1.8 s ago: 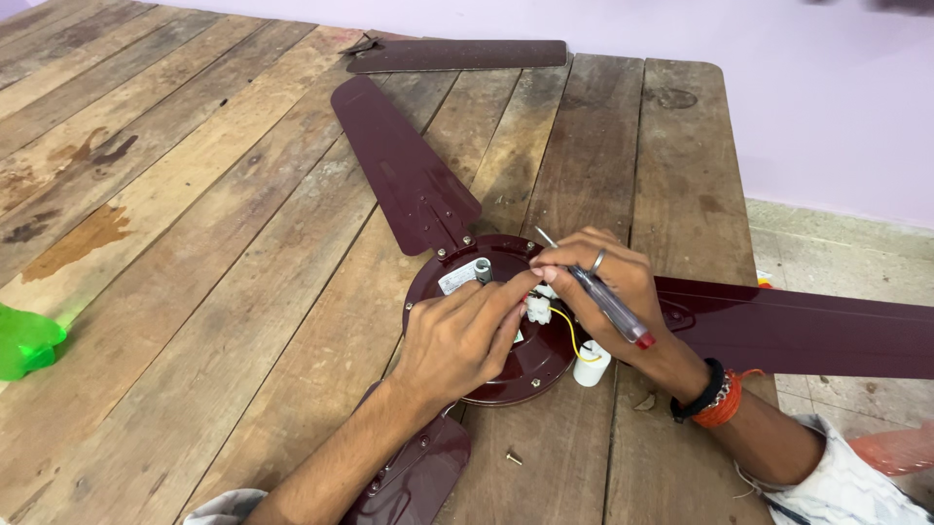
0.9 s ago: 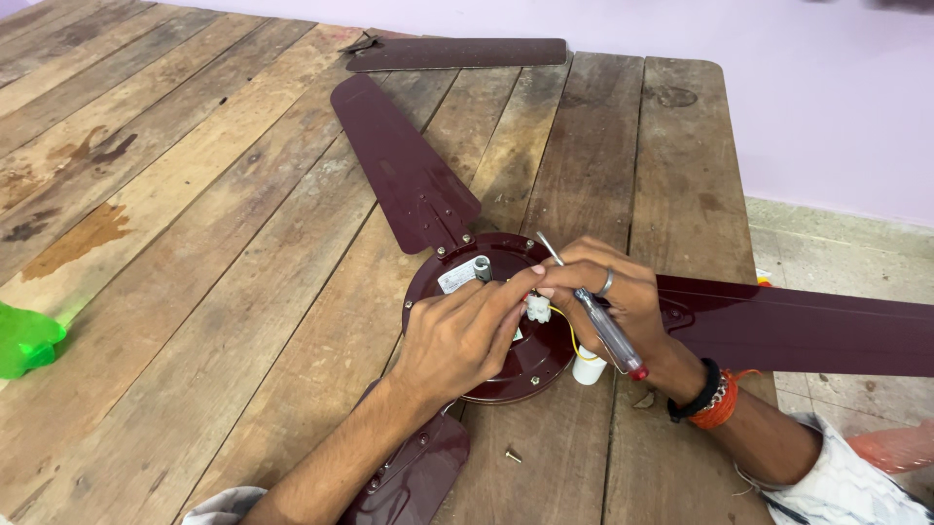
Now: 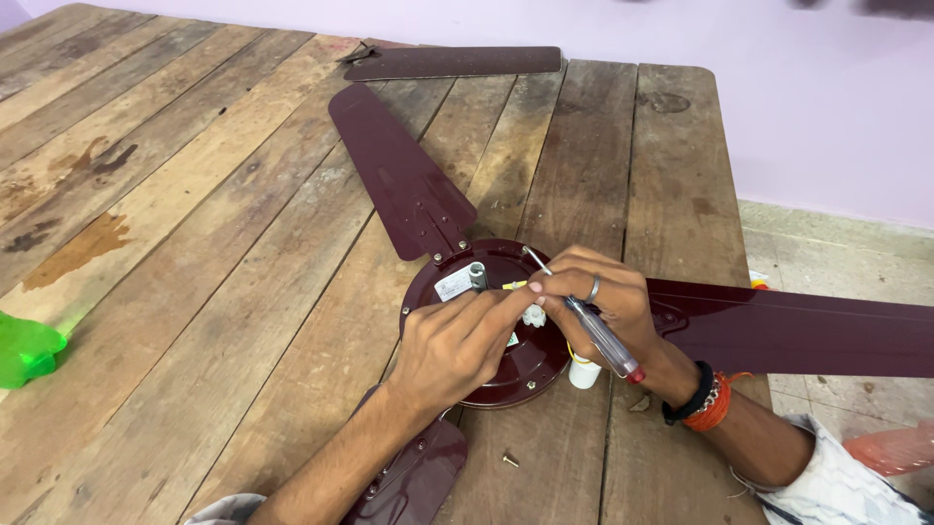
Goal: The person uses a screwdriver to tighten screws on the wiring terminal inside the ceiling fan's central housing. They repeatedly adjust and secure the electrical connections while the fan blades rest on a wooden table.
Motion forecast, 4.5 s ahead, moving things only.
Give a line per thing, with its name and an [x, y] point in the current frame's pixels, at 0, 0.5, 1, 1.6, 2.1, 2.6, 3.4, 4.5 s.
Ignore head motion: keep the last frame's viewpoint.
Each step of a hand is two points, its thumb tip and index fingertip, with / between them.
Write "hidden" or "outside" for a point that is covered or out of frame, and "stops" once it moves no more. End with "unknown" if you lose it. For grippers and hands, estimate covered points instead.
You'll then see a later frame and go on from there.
clear screwdriver with red cap: [591, 322] [590, 327] [582, 336] [574, 333] [589, 317] [591, 302] [481, 273] [497, 307]
left hand: [513, 313]/[525, 282] [515, 313]/[524, 274] [501, 309]/[527, 275] [518, 312]/[520, 269] [520, 311]/[519, 264] [519, 311]/[519, 268] [477, 293]/[475, 245] [504, 310]/[492, 313]
right hand: [533, 295]/[535, 286] [536, 298]/[532, 289] [530, 308]/[533, 302] [518, 311]/[521, 297] [529, 292]/[527, 281] [553, 268]/[539, 249] [538, 284]/[572, 208] [526, 301]/[517, 273]

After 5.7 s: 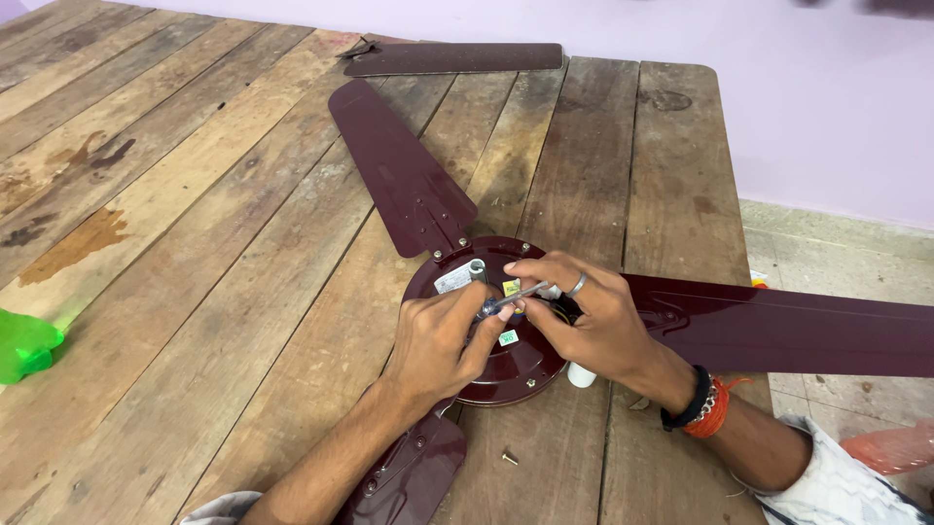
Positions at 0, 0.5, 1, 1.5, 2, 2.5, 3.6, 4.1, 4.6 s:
left hand: [504, 308]/[490, 311] [506, 308]/[490, 315] [505, 308]/[491, 309] [504, 307]/[490, 310] [502, 303]/[497, 294] [498, 303]/[498, 291] [499, 303]/[505, 284] stops
right hand: [522, 304]/[512, 266] [525, 302]/[518, 294] [530, 291]/[522, 279] [524, 297]/[518, 268] [543, 271]/[524, 247] [547, 300]/[511, 266] [532, 296]/[521, 248] [529, 294]/[527, 237] [531, 292]/[528, 242]

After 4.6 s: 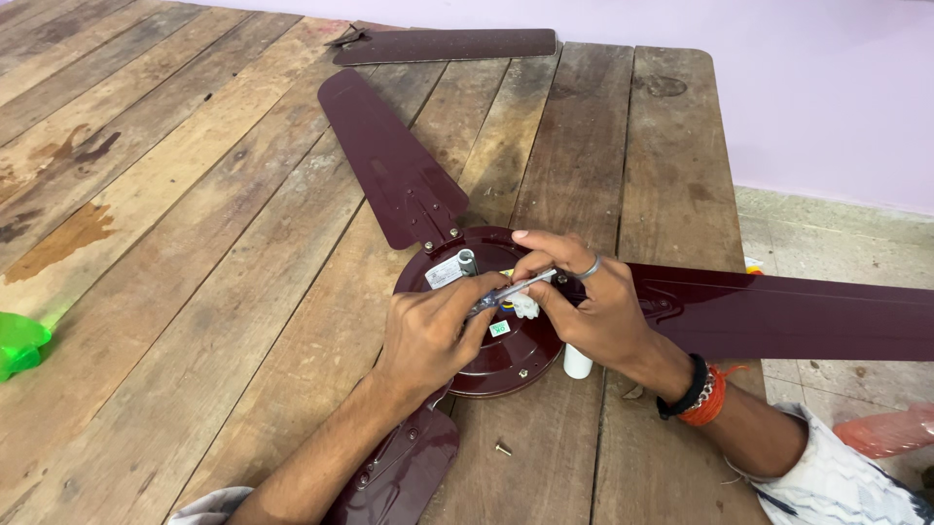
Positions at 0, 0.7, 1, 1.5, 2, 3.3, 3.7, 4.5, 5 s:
clear screwdriver with red cap: [495, 298] [493, 296] [495, 299] [493, 303] [489, 300] [483, 312] [485, 292] [438, 288] [471, 319]
white terminal block with wires: [522, 305] [523, 304] [522, 307] [518, 318] [516, 316] [506, 320] [509, 317] [515, 310] [519, 313]
left hand: [492, 302]/[499, 279] [493, 302]/[495, 284] [488, 304]/[494, 289] [492, 312]/[491, 284] [488, 302]/[482, 280] [479, 306]/[479, 290] [481, 308]/[485, 301] [457, 274]/[468, 267] [470, 301]/[483, 277]
right hand: [524, 286]/[519, 236] [520, 289]/[518, 244] [522, 286]/[516, 246] [511, 306]/[503, 263] [504, 303]/[506, 278] [509, 309]/[501, 297] [508, 304]/[508, 293] [512, 290]/[510, 284] [512, 288]/[507, 283]

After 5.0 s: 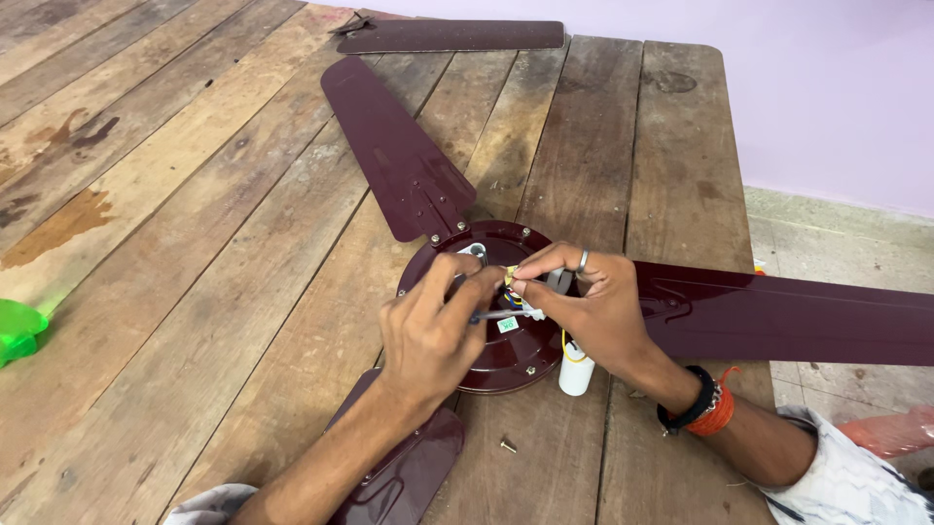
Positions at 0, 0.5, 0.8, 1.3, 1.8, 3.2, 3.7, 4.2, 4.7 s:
clear screwdriver with red cap: [482, 315] [485, 327] [485, 333] [468, 326] [464, 323] [468, 325] [517, 295] [607, 279] [600, 295]
left hand: [480, 296]/[495, 272] [480, 300]/[495, 275] [488, 314]/[493, 286] [492, 297]/[489, 286] [488, 302]/[492, 292] [485, 323]/[493, 305] [491, 318]/[484, 313] [497, 307]/[497, 310] [500, 297]/[506, 282]
right hand: [522, 284]/[518, 279] [520, 291]/[518, 284] [519, 295]/[517, 288] [510, 305]/[511, 293] [511, 306]/[512, 298] [510, 336]/[485, 337] [554, 267]/[568, 250] [551, 245]/[542, 235] [540, 255]/[524, 253]

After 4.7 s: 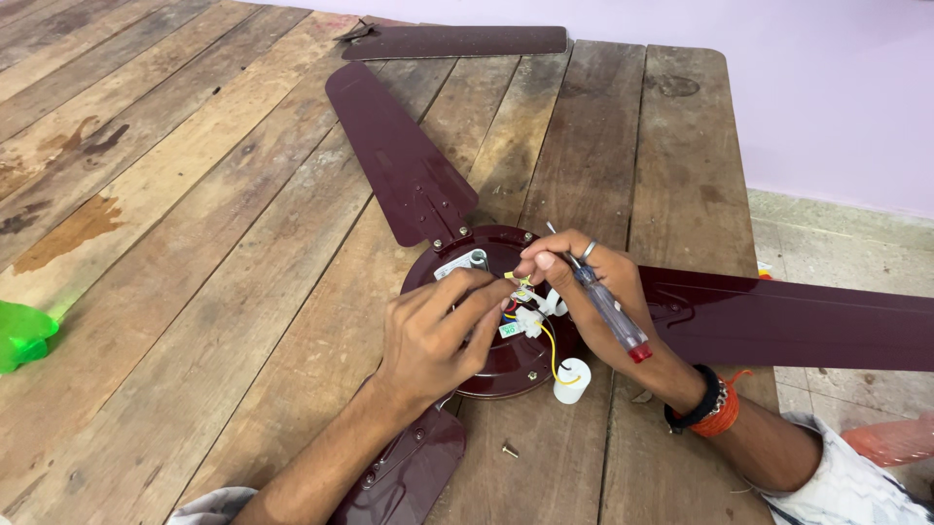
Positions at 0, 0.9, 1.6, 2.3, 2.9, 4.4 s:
clear screwdriver with red cap: [601, 299] [594, 318] [595, 329] stops
left hand: [502, 300]/[507, 286] [501, 301]/[494, 298] [494, 301]/[494, 295] [493, 300]/[488, 299] [498, 298]/[489, 296] [488, 307]/[495, 293]
right hand: [542, 259]/[526, 257] [516, 310]/[520, 297] [516, 305]/[519, 293] [517, 304]/[516, 294] [517, 306]/[516, 298] [513, 313]/[517, 308]

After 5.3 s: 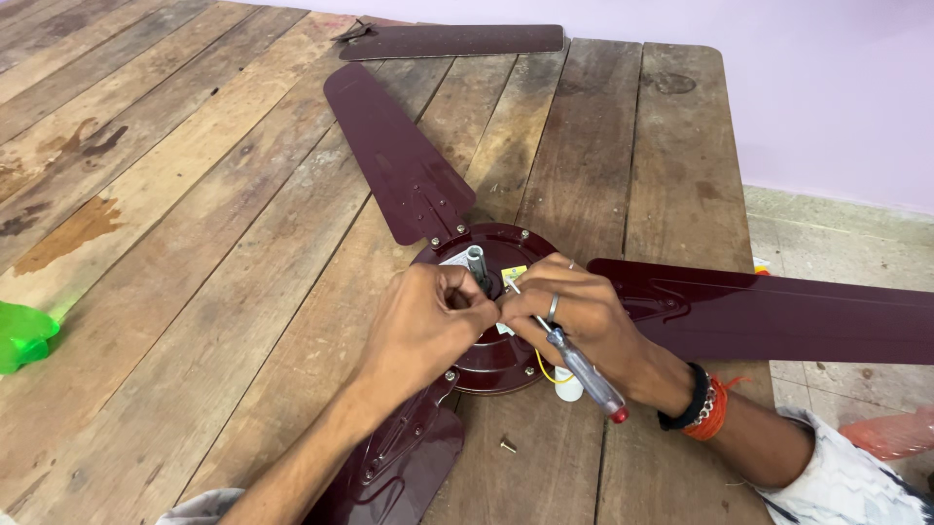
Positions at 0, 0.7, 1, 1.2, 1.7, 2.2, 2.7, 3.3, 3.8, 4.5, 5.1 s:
clear screwdriver with red cap: [574, 359] [580, 346] [578, 346] [579, 346] [579, 344] [579, 346] [583, 343] [585, 343] [577, 360] [585, 308] [570, 248]
white terminal block with wires: [505, 324] [507, 324] [507, 324] [507, 324] [514, 324] [507, 323] [510, 322] [512, 321] [508, 327] [524, 316] [524, 316]
left hand: [487, 314]/[480, 323] [471, 311]/[476, 297] [475, 317]/[470, 307] [473, 323]/[475, 308] [492, 310]/[477, 306] [477, 302]/[477, 292] [476, 306]/[481, 296] [480, 314]/[480, 303] [491, 315]/[481, 326] [495, 303]/[502, 307] [494, 297]/[507, 279]
right hand: [504, 322]/[512, 315] [504, 319]/[512, 308] [500, 320]/[507, 308] [505, 319]/[515, 310] [508, 316]/[514, 307] [504, 318]/[512, 306] [506, 316]/[513, 306] [510, 314]/[518, 305] [505, 328]/[513, 317] [534, 254]/[518, 244] [539, 243]/[518, 244]

